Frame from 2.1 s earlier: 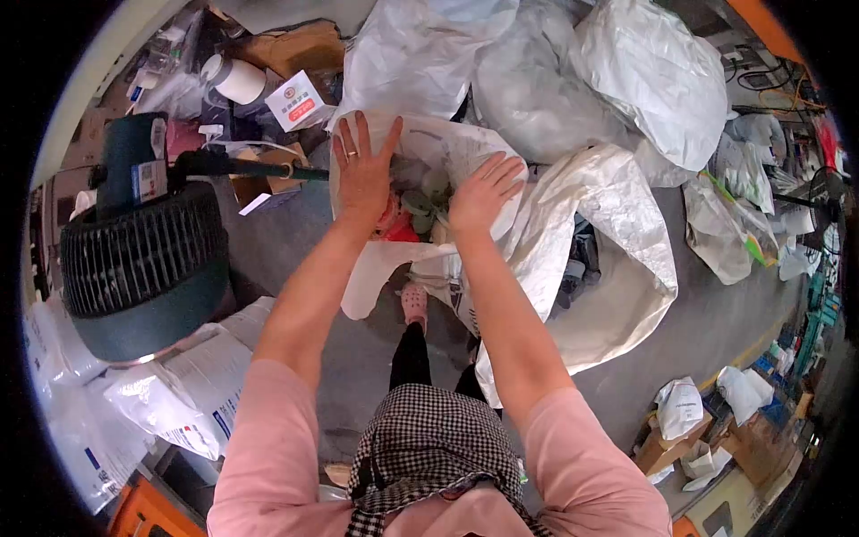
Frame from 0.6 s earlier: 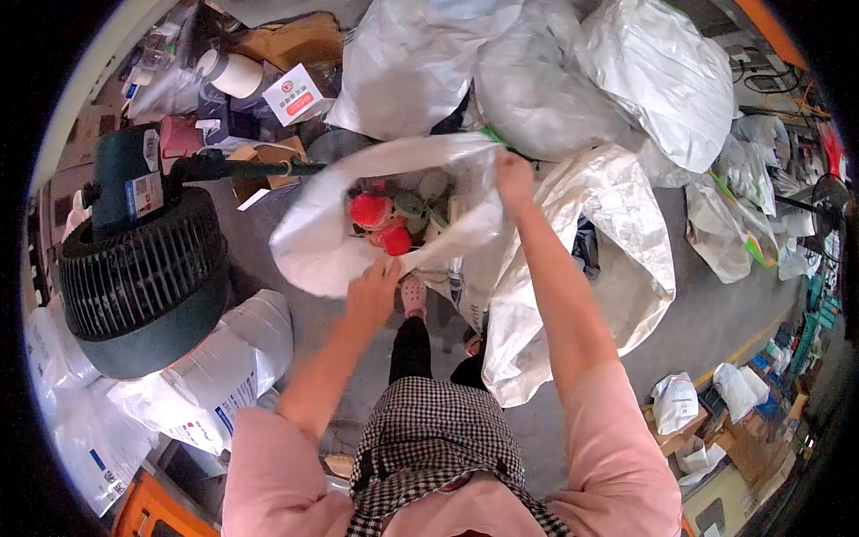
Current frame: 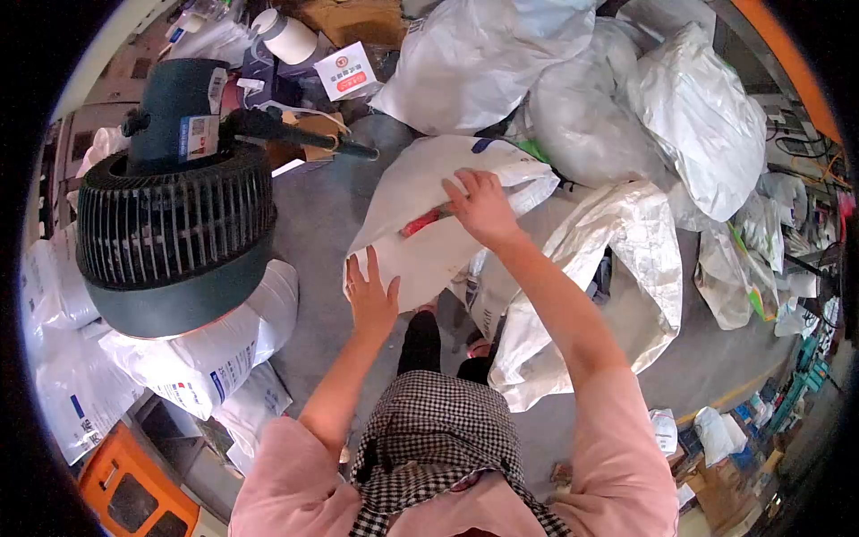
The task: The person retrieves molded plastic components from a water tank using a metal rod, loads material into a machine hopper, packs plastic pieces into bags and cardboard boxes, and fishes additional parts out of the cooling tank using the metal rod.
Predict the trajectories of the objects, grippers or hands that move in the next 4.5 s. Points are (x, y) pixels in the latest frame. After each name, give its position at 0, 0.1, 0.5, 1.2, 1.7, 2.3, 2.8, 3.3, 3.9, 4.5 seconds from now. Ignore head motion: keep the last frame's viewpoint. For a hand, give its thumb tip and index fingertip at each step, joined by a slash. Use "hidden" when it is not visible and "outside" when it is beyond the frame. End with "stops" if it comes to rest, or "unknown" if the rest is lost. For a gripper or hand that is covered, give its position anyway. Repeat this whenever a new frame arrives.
white woven sack holding red and green items: (436, 215) (430, 215) (419, 213) (434, 191) (427, 203) (421, 190) (422, 194) (422, 191) (423, 194) (459, 231)
left hand: (395, 280)/(370, 250) (392, 272)/(362, 239) (379, 221)/(358, 195) (368, 182)/(381, 190) (337, 188)/(341, 184) (314, 179)/(323, 181) (399, 235)/(381, 194) (355, 248)/(356, 229) (426, 277)/(432, 256) (452, 360)/(469, 336)
right hand: (461, 195)/(460, 178) (449, 187)/(444, 171) (402, 164)/(431, 169) (420, 178)/(425, 149) (415, 299)/(419, 270) (540, 190)/(547, 185) (470, 234)/(467, 206) (517, 194)/(508, 182) (466, 110)/(471, 106) (531, 423)/(544, 412)

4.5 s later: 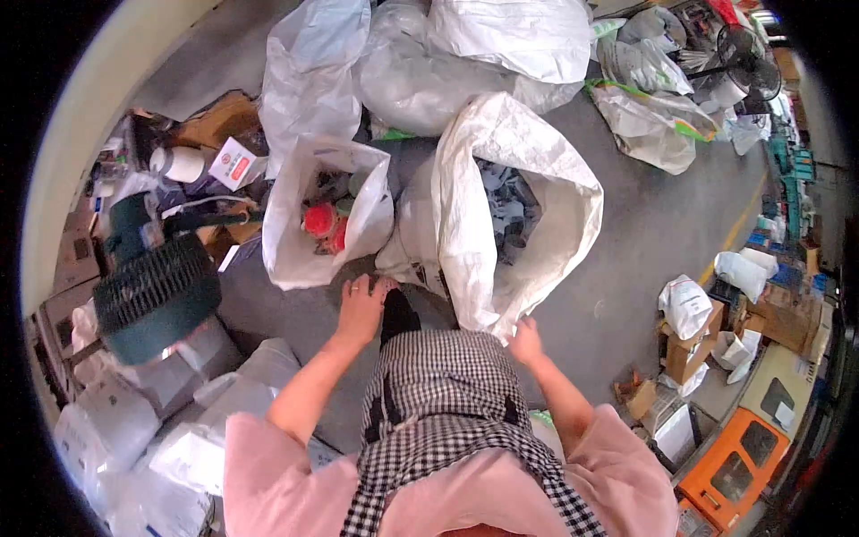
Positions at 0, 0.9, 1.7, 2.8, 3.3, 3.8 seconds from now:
left hand: (379, 306)/(379, 280) (580, 382)/(580, 373) (662, 431)/(660, 428) (678, 454)/(676, 452) stops
right hand: (507, 337)/(514, 323) (556, 464)/(551, 465) (621, 487)/(620, 486) (686, 534)/outside stops

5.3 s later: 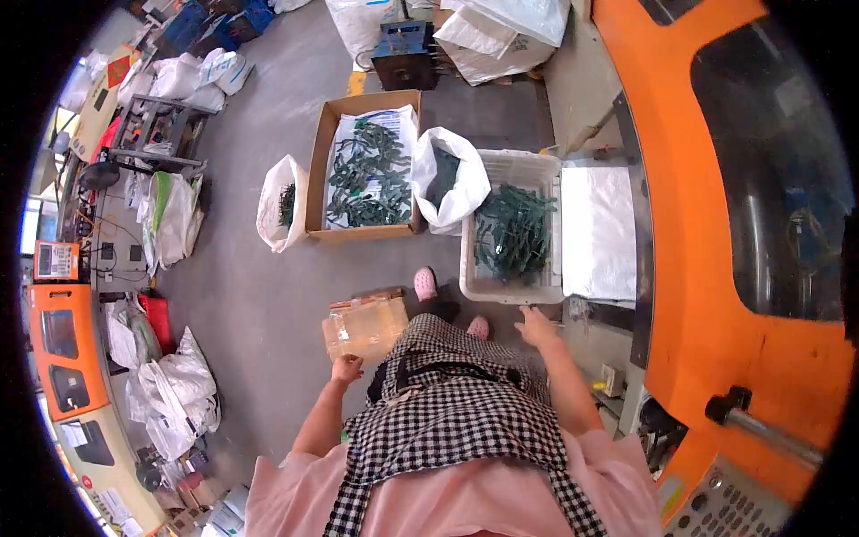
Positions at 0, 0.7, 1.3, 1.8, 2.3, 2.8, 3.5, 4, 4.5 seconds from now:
pile of green molded plastic strips: (368, 175) (368, 175) (368, 175) (368, 175) (368, 175) (368, 175) (373, 192) stops
left hand: (362, 359)/(361, 361) (360, 185)/(360, 182) (419, 182)/(412, 174) (424, 180)/(411, 171) (417, 178)/(414, 172) (366, 187)/(357, 186) (382, 185)/(376, 184) (379, 154)/(380, 143) (365, 178)/(364, 168)
right hand: (517, 325)/(523, 308) (473, 267)/(490, 262) (468, 194)/(480, 192) (471, 185)/(481, 185) (469, 189)/(481, 192) (454, 223)/(463, 218) (403, 234)/(408, 230) (420, 245)/(424, 244) (423, 250)/(428, 247)

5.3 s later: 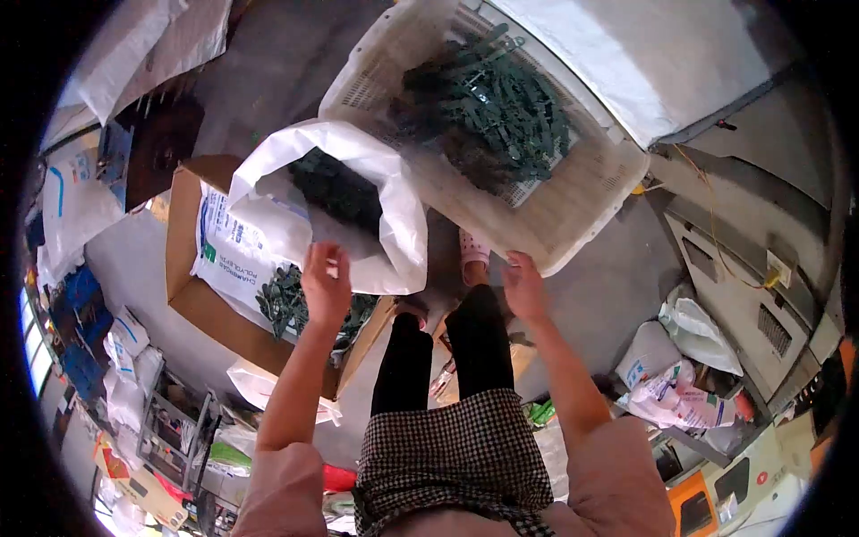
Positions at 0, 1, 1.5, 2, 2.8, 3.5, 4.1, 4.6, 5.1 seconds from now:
white perforated plastic crate: (486, 134) (510, 152) (599, 316) outside (121, 455) (109, 484) (610, 391) (540, 165) (509, 137)
bunch of green molded plastic strips: (486, 110) (504, 131) (578, 188) (453, 128) (235, 281) (244, 270) stops
left hand: (346, 254)/(340, 246) (417, 187)/(401, 179) (410, 306)/(410, 287) (296, 449)/(309, 415) (248, 385)/(258, 381) (209, 468)/(218, 423) (405, 369)/(409, 321) (432, 242)/(424, 227) (448, 204)/(440, 206)
right hand: (505, 269)/(510, 254) (611, 249)/(621, 242) (736, 407)/(753, 380) unknown

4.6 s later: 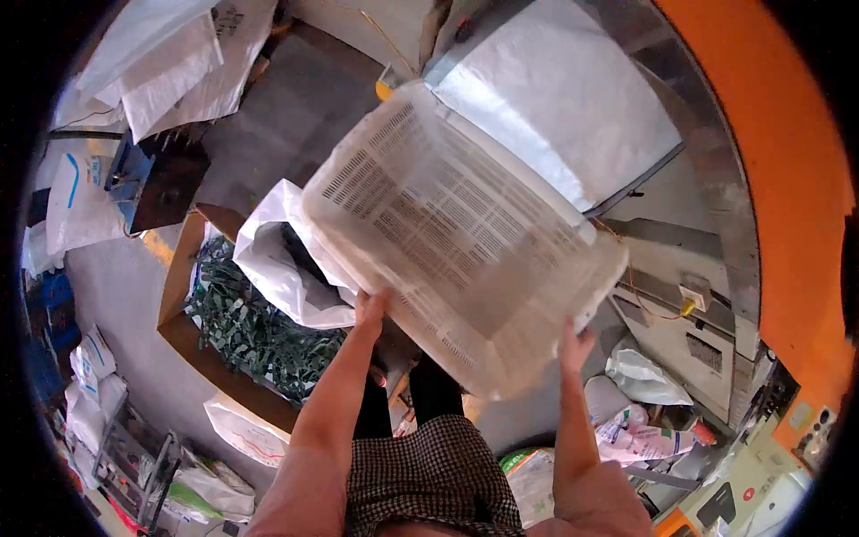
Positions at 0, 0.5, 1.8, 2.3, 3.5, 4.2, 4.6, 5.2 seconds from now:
white bag of dark green plastic pieces: (289, 258) (289, 258) (304, 264) (319, 262) stops
white perforated plastic crate: (459, 235) (450, 219) (402, 226) stops
open cardboard box lined with a white sack: (248, 322) (248, 322) (248, 322) (248, 322) (248, 322) (248, 322) (244, 343) (249, 369)
left hand: (390, 290)/(385, 281) (404, 270)/(398, 272) (288, 296)/(285, 305) (285, 300)/(285, 304) (261, 341)/(239, 323) (254, 371)/(229, 368) (312, 432)/(313, 428) (414, 508)/(424, 509)
right hand: (569, 317)/(575, 315) (529, 288)/(542, 288) (319, 286)/(320, 277) (309, 224)/(308, 198) (257, 297)/(245, 283) (301, 349)/(282, 327) (338, 391)/(324, 378) (322, 426)/(313, 411)

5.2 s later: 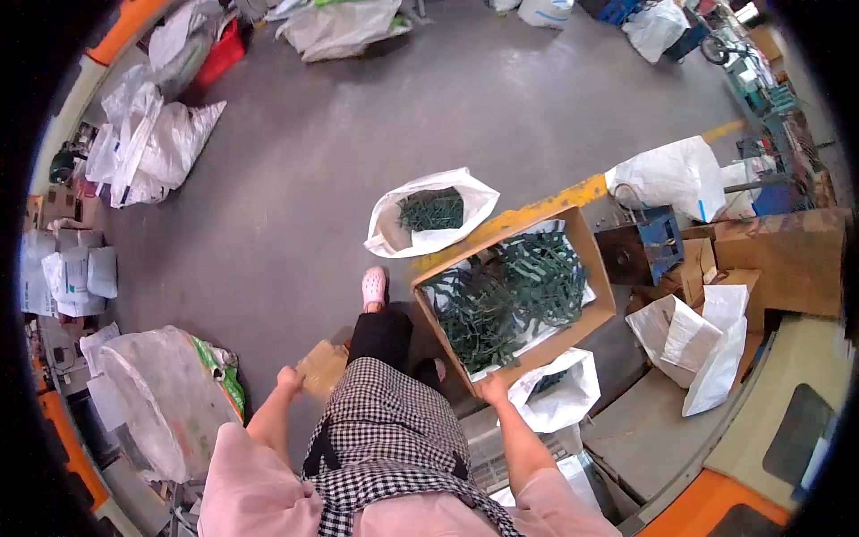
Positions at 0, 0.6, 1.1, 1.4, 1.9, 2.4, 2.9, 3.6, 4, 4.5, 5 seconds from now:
open cardboard box lined with a white sack: (513, 298) (506, 271) (506, 271) (506, 271) (506, 271) (506, 271) hidden hidden hidden hidden hidden
white PP sack of green plastic sprues: (429, 212) (431, 213) (444, 192) (450, 204) (445, 206) (445, 206) hidden hidden hidden hidden hidden
left hand: (304, 377)/(297, 383) (384, 235)/(363, 225) (386, 183)/(382, 187) (384, 214)/(384, 216) (353, 141)/(353, 144) unknown
right hand: (478, 384)/(486, 376) (491, 209)/(508, 191) (509, 164)/(515, 171) (509, 205)/(512, 209) (428, 292)/(435, 291) (412, 214)/(419, 213) (235, 194)/(240, 190) (126, 180)/(129, 178) (111, 215)/(115, 212) (97, 227)/(100, 222) (63, 304)/(64, 303)

